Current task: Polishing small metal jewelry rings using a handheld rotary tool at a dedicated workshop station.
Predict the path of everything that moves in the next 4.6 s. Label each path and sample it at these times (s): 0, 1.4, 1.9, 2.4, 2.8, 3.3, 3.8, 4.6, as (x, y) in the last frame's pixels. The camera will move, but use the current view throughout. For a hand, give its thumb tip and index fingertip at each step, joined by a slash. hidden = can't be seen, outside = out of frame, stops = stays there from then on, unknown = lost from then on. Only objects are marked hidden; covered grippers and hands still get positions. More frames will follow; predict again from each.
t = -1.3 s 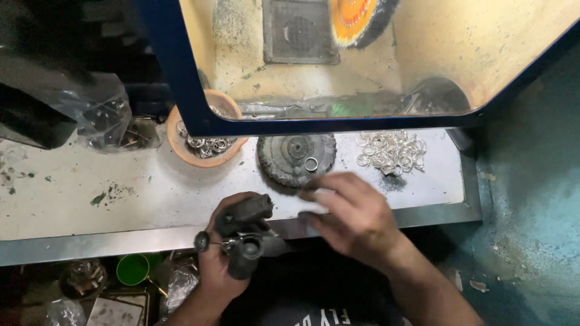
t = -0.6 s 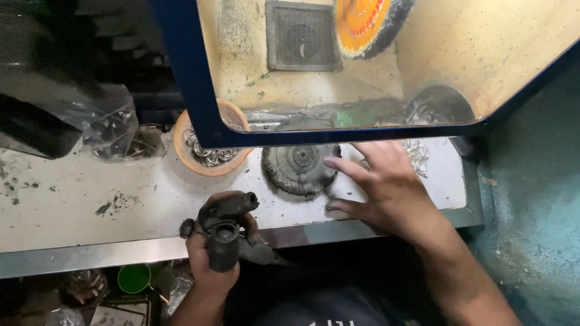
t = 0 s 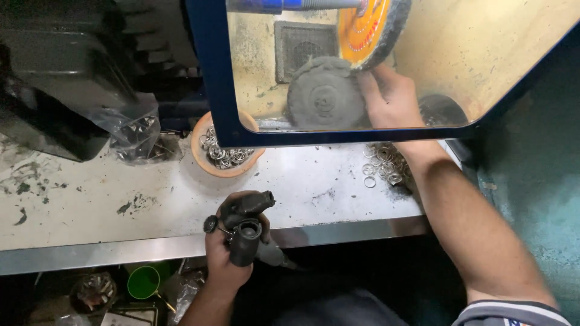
grey handheld rotary tool: (266, 250) (270, 253) (273, 252) (281, 256) (252, 250) (316, 256) (443, 206) (455, 190)
dark grey buffing wheel: (326, 96) (313, 86) (318, 152) (310, 171) stops
left hand: (250, 224)/(250, 199) (260, 228)/(260, 201) (261, 230)/(262, 200) (270, 231)/(270, 204) (225, 216)/(237, 208) (275, 206)/(302, 200) (273, 207)/(271, 188) (292, 215)/(288, 189)
right hand: (360, 73)/(353, 73) (338, 86)/(341, 70) (358, 151)/(349, 143) (363, 141)/(363, 123) (400, 165)/(411, 168) (320, 284)/(337, 243) (419, 209)/(428, 194) (435, 188)/(455, 175)

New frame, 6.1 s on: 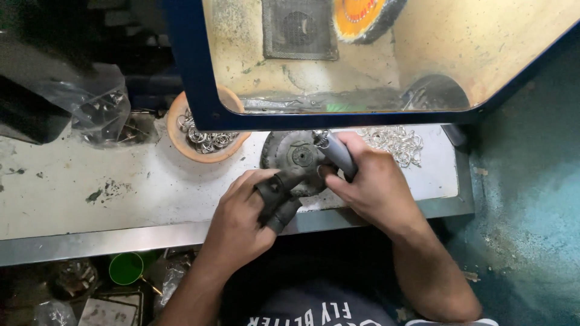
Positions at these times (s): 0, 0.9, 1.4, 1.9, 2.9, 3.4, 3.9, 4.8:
grey handheld rotary tool: (338, 155) (332, 164) (342, 163) (370, 159) (400, 148) (403, 130) (385, 175) (355, 187)
small silver ring: (323, 171) (320, 181) (323, 192) (321, 193) (315, 188) stops
left hand: (294, 207)/(288, 174) (303, 215)/(293, 174) (321, 201)/(309, 190) (326, 202)/(314, 186) (316, 202)/(310, 178) (322, 201)/(310, 176) (317, 201)/(306, 184) (317, 198)/(307, 183)
right hand: (326, 172)/(330, 142) (326, 181)/(325, 148) (319, 189)/(334, 148) (362, 166)/(375, 142) (367, 168)/(407, 135) (368, 150)/(409, 99) (371, 182)/(385, 164) (337, 197)/(348, 172)

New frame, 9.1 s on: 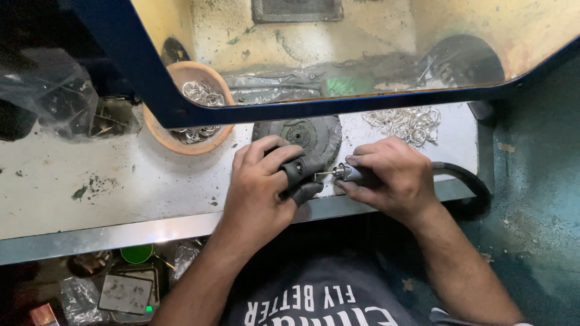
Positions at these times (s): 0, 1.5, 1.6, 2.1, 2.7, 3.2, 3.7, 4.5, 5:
grey handheld rotary tool: (361, 174) (360, 175) (360, 175) (359, 174) (359, 176) (382, 177) (390, 169) (362, 177) (361, 174)
left hand: (318, 187)/(308, 171) (316, 188)/(310, 169) (316, 188)/(309, 170) (314, 188)/(306, 173) (314, 188)/(307, 175) (318, 190)/(303, 171) (316, 191)/(294, 171) (297, 190)/(293, 185) (317, 186)/(307, 172)
right hand: (338, 183)/(351, 160) (341, 184)/(353, 160) (341, 186)/(353, 161) (338, 183)/(349, 162) (339, 185)/(350, 163) (354, 186)/(380, 159) (365, 176)/(392, 157) (339, 187)/(355, 159) (343, 184)/(355, 158)

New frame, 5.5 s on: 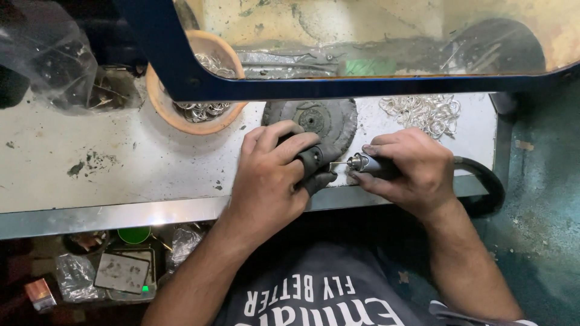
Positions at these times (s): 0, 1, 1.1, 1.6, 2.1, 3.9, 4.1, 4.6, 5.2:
grey handheld rotary tool: (374, 166) (425, 159) (424, 158) (422, 162) (420, 161) hidden hidden hidden hidden
left hand: (326, 177)/(319, 162) (331, 179)/(307, 160) (333, 178)/(310, 154) (270, 167)/(237, 140) (177, 133)/(142, 104) (318, 213)/(324, 181) (318, 205)/(316, 174) (316, 204)/(314, 182) (318, 204)/(312, 185)
right hand: (352, 174)/(369, 148) (392, 167)/(429, 146) (392, 167)/(428, 144) (393, 167)/(424, 147) (395, 164)/(423, 145) (334, 247)/(331, 252) (421, 246)/(423, 232) (405, 138)/(443, 77) (393, 155)/(424, 95)

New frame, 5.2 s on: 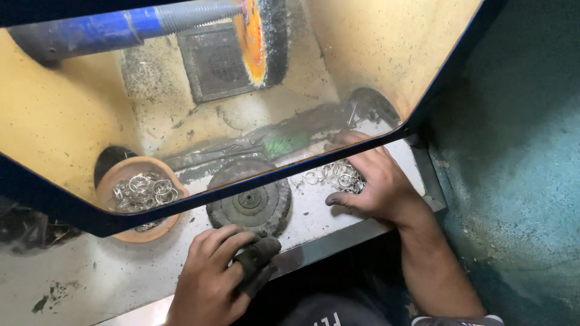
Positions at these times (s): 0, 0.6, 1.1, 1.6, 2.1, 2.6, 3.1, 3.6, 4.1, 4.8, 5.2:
small silver ring: hidden hidden hidden hidden hidden hidden hidden (376, 150) (384, 159) (272, 226) (278, 219)
left hand: (267, 270)/(257, 254) (269, 269)/(268, 246) (268, 269)/(262, 250) (266, 265)/(262, 248) (270, 269)/(257, 251) (262, 264)/(253, 245) (264, 264)/(254, 244) (265, 263)/(257, 245) (266, 265)/(253, 249) (268, 267)/(247, 242) (278, 245)/(257, 222)
right hand: (328, 203)/(335, 148) (330, 187)/(326, 179) (347, 192)/(351, 155) (379, 174)/(389, 154) (380, 164)/(380, 158) (396, 159)/(389, 153) (383, 156)/(381, 148) (376, 156)/(383, 149) (389, 160)/(390, 150) (275, 223)/(278, 206) (280, 224)/(285, 210)

